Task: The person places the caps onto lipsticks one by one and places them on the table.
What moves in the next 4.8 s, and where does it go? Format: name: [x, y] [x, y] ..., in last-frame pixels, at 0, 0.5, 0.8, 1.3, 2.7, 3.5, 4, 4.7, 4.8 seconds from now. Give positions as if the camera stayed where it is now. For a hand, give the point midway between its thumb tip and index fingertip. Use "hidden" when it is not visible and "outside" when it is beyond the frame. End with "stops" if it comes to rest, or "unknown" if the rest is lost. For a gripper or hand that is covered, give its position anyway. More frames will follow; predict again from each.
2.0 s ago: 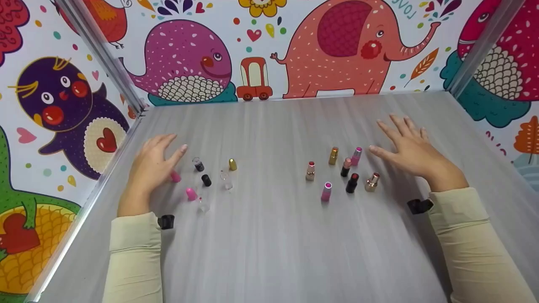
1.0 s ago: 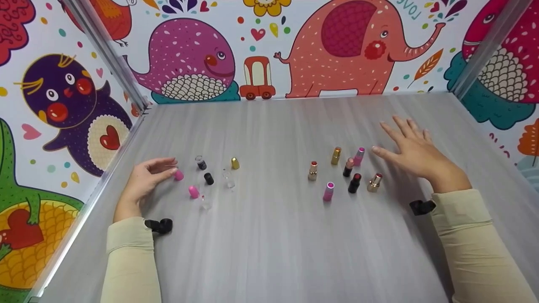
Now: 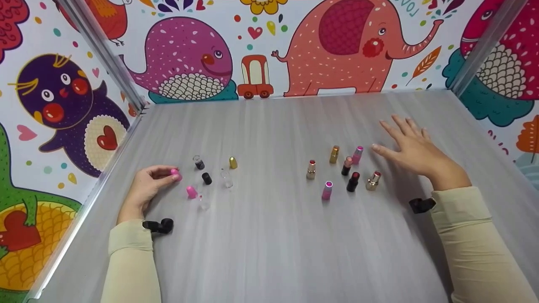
pink lipstick cap: [175, 174] [176, 174] [175, 174] [175, 174] [171, 159] [206, 126] [211, 127] stops
pink lipstick with silver collar: [357, 155] [357, 155] [357, 155] [358, 154] [357, 154] [357, 154] [357, 154] [366, 147] [367, 144]
left hand: [177, 177] [177, 177] [178, 177] [178, 177] [173, 159] [205, 128] [209, 128] [213, 127] [214, 127]
right hand: [376, 137] [370, 140] [363, 150] [360, 158] [354, 162] [355, 162] [354, 163] [363, 154] [364, 151]

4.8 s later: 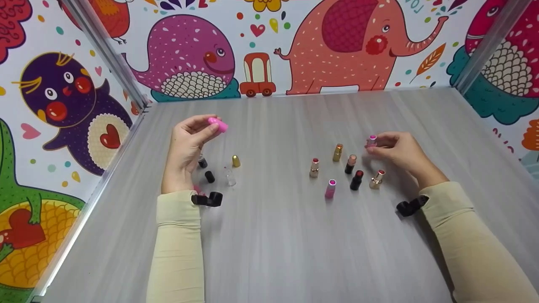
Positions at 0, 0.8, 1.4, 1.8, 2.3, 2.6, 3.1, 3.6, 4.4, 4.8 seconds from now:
pink lipstick cap: [218, 124] [220, 124] [227, 125] [231, 123] [245, 125] [249, 126] [268, 131] [277, 132] [283, 136] [288, 138]
pink lipstick with silver collar: [371, 142] [378, 133] [371, 130] [359, 134] [343, 140] [332, 142] [313, 144] [298, 142] stops
left hand: [217, 125] [219, 125] [226, 125] [230, 125] [244, 127] [248, 127] [267, 131] [277, 134] [282, 138] [287, 140]
right hand: [368, 150] [375, 140] [368, 139] [357, 143] [341, 150] [330, 151] [312, 153] [297, 152] stops

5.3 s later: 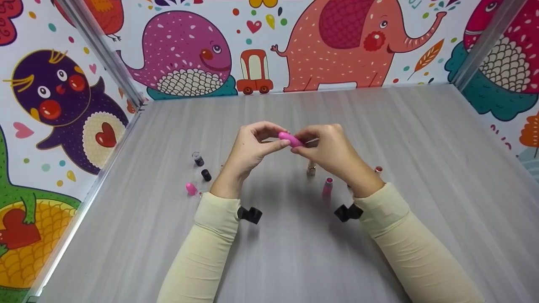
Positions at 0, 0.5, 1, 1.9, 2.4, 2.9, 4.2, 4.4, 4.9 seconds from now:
pink lipstick cap: [287, 138] [288, 139] [289, 139] [287, 136] [259, 121] [225, 113] [219, 124] [217, 128] [211, 127]
pink lipstick with silver collar: [296, 143] [296, 143] [298, 143] [296, 142] [272, 128] [237, 120] [222, 132] [220, 136] [214, 135]
left hand: [288, 140] [288, 141] [290, 143] [288, 137] [257, 120] [225, 112] [218, 126] [217, 128] [210, 128]
right hand: [290, 150] [291, 151] [292, 152] [294, 149] [308, 141] [337, 132] [377, 156] [377, 165] [380, 174]

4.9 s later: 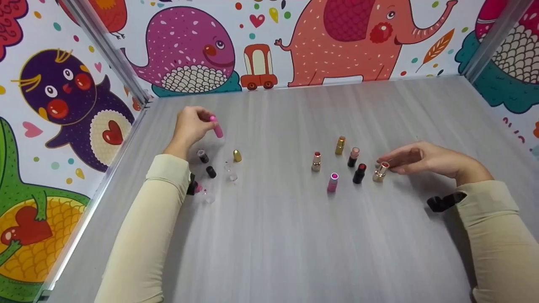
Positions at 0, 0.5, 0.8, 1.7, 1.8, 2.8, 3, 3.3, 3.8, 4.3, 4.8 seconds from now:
left hand: [214, 125] [214, 133] [215, 134] [216, 133] [216, 133] [203, 125] [204, 131] [201, 146] [202, 178] [206, 193] [208, 199]
right hand: [386, 169] [379, 177] stops

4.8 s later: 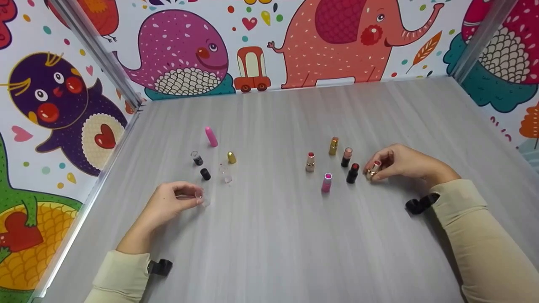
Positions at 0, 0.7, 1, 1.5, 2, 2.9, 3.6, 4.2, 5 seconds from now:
rose-gold lipstick with red tip: [373, 170] [373, 170] [373, 170] [374, 170] [374, 170] [374, 167] [370, 144] [360, 138] [331, 141]
clear lipstick cap: [203, 199] [208, 174] [220, 157] [229, 135] [246, 119] [248, 121] [250, 120] [251, 121] [255, 122]
left hand: [202, 201] [209, 179] [221, 161] [229, 137] [242, 118] [241, 120] [244, 120] [245, 119] [249, 120]
right hand: [368, 179] [368, 179] [368, 180] [369, 179] [369, 179] [369, 177] [371, 154] [361, 148] [333, 153]

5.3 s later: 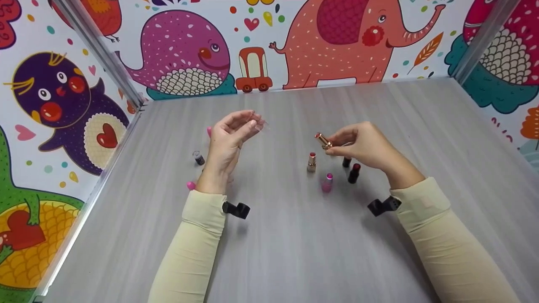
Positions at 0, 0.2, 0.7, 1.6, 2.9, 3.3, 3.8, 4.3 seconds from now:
rose-gold lipstick with red tip: [323, 141] [316, 141] [304, 142] [298, 147] stops
clear lipstick cap: [260, 122] [262, 123] [273, 127] [287, 137] [294, 142] [295, 143] stops
left hand: [254, 120] [255, 121] [266, 126] [281, 134] [291, 140] [292, 142] stops
right hand: [326, 153] [319, 154] [307, 155] [301, 159] stops

